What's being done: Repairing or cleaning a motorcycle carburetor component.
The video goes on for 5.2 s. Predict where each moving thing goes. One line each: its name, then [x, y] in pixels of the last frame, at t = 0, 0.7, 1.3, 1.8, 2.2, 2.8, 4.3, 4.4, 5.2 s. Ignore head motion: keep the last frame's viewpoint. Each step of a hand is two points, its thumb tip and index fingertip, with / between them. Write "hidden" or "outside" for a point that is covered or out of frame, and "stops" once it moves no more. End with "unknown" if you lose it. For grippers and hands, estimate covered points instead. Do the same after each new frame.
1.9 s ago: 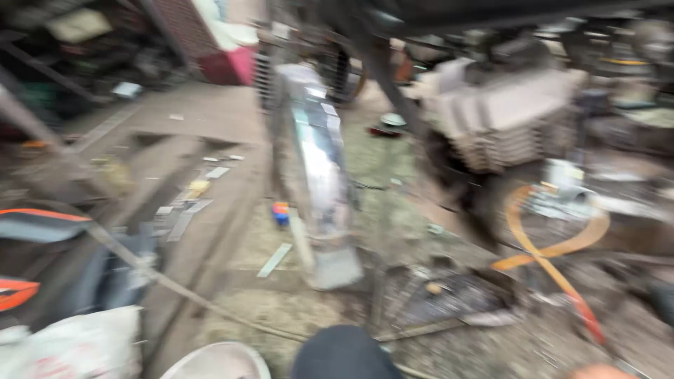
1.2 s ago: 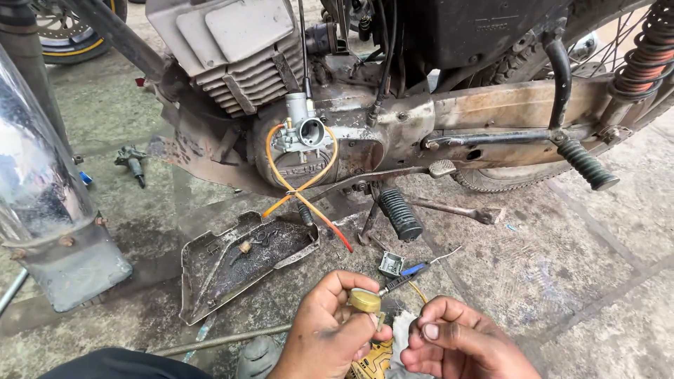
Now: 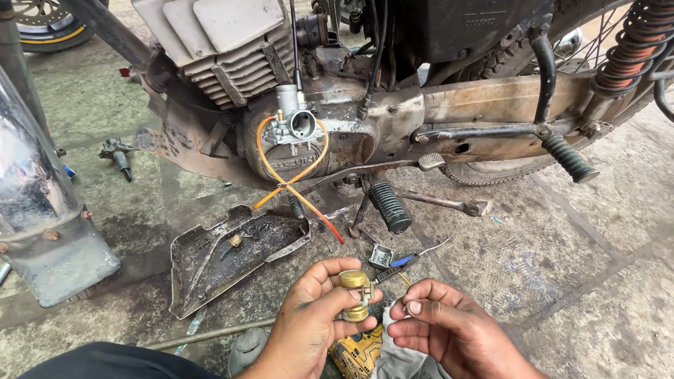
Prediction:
brass carburetor float: [356, 295] [367, 296] [420, 252] [395, 226] [380, 216] [388, 226] [382, 243] [380, 246] [381, 255]
left hand: [354, 292]/[358, 266] [370, 322]/[368, 268] [424, 306]/[427, 218] [386, 216]/[404, 195] [368, 219]/[382, 183] [376, 258]/[397, 207] [388, 281]/[390, 200] [387, 283]/[389, 203] [385, 288]/[389, 212]
right hand: [416, 305]/[409, 300] [414, 306]/[398, 300] [447, 243]/[438, 240] [425, 228]/[418, 220] [418, 227]/[404, 212] [427, 225]/[407, 228] [426, 244]/[408, 239] [430, 242]/[410, 239] [414, 252]/[400, 250]

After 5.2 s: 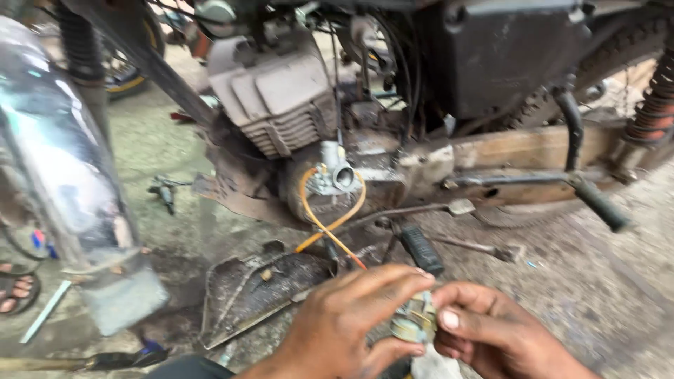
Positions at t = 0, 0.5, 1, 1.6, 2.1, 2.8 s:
brass carburetor float: [414, 318] [405, 300] [398, 285] [401, 281] [374, 275] [368, 274]
left hand: [420, 356]/[423, 277] [415, 335]/[419, 261] [410, 307]/[402, 248] [413, 306]/[403, 246] [393, 308]/[374, 247] [370, 257]/[379, 263]
right hand: [447, 316]/[432, 311] [434, 302]/[420, 298] [422, 289]/[406, 286] [426, 289]/[399, 285] [438, 302]/[412, 271] [454, 276]/[437, 261]

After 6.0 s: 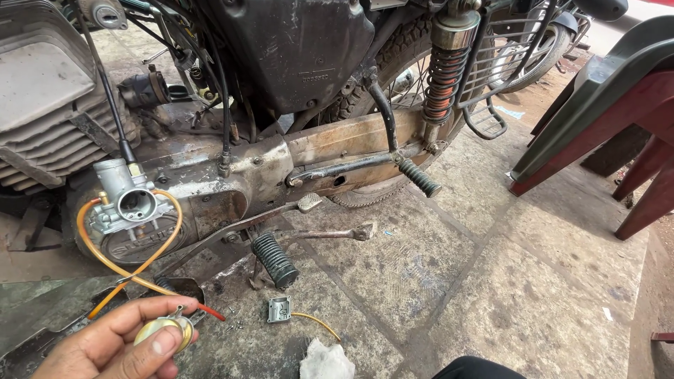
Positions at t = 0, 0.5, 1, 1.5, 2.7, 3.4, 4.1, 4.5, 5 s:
brass carburetor float: [165, 333] [172, 332] [197, 350] outside [214, 370] [217, 371] [218, 376] [215, 378] [214, 361]
small metal float needle valve: hidden hidden hidden [275, 368] [264, 342] [268, 344] [270, 350] [270, 347] [282, 343]
left hand: [172, 331]/[177, 311] [179, 325]/[186, 310] [179, 354]/[218, 319] outside/[269, 366] [255, 367]/[253, 343] [257, 365]/[257, 342] [258, 369]/[257, 348] [255, 368]/[257, 347] [245, 351]/[250, 319]

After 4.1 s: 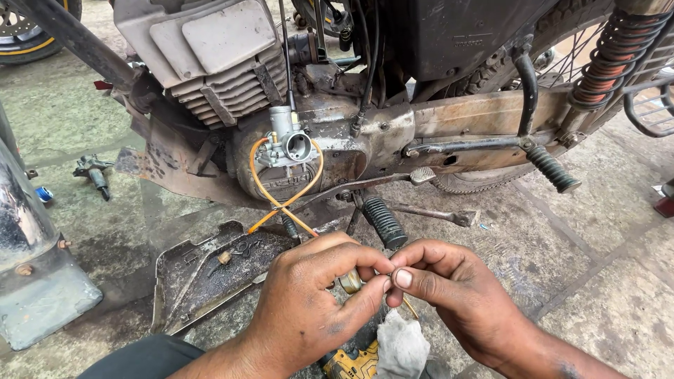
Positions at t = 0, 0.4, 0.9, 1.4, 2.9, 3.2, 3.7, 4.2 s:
brass carburetor float: [350, 280] [348, 281] [340, 270] hidden hidden hidden hidden hidden
small metal float needle valve: [391, 275] [391, 272] [393, 277] [368, 318] [381, 327] [408, 346] hidden hidden
left hand: [384, 284]/[386, 267] [383, 283]/[386, 266] [368, 270]/[373, 245] [353, 336]/[353, 326] [352, 341]/[354, 330] outside outside outside
right hand: [402, 275]/[388, 273] [404, 276]/[391, 270] [402, 287]/[399, 270] [375, 337]/[376, 320] [390, 338]/[394, 329] [421, 360]/[424, 346] outside outside

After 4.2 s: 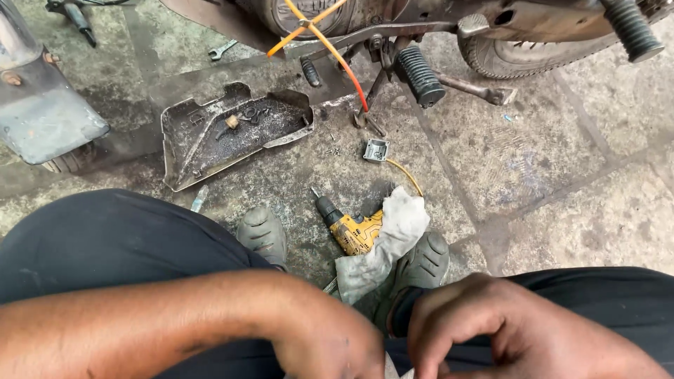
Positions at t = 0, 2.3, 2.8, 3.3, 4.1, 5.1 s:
brass carburetor float: hidden hidden hidden [390, 232] hidden [412, 239]
left hand: outside [421, 225]/[415, 224] unknown

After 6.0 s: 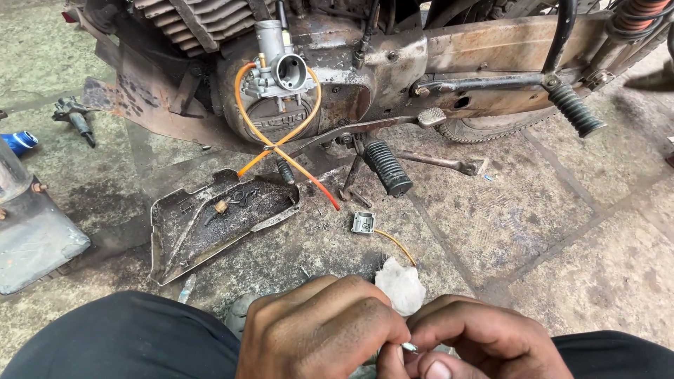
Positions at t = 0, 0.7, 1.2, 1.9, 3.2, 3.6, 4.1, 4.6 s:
brass carburetor float: hidden hidden [342, 314] [375, 343] [371, 340] [371, 338] [356, 317] [372, 342]
small metal float needle valve: [409, 346] [403, 334] [420, 326] [433, 329] [414, 332] [412, 330] [401, 332] [438, 323]
left hand: [400, 334]/[385, 337] [386, 330]/[372, 329] [386, 316]/[370, 311] [418, 335]/[418, 319] [399, 335]/[390, 323] [399, 336]/[388, 324] [393, 329]/[392, 331] [425, 339]/[428, 312]
right hand: [431, 366]/[418, 353] [405, 340]/[414, 326] [430, 343]/[433, 335] [449, 334]/[439, 326] [417, 338]/[430, 322] [412, 334]/[424, 320] [407, 353]/[411, 328] [452, 332]/[446, 322]

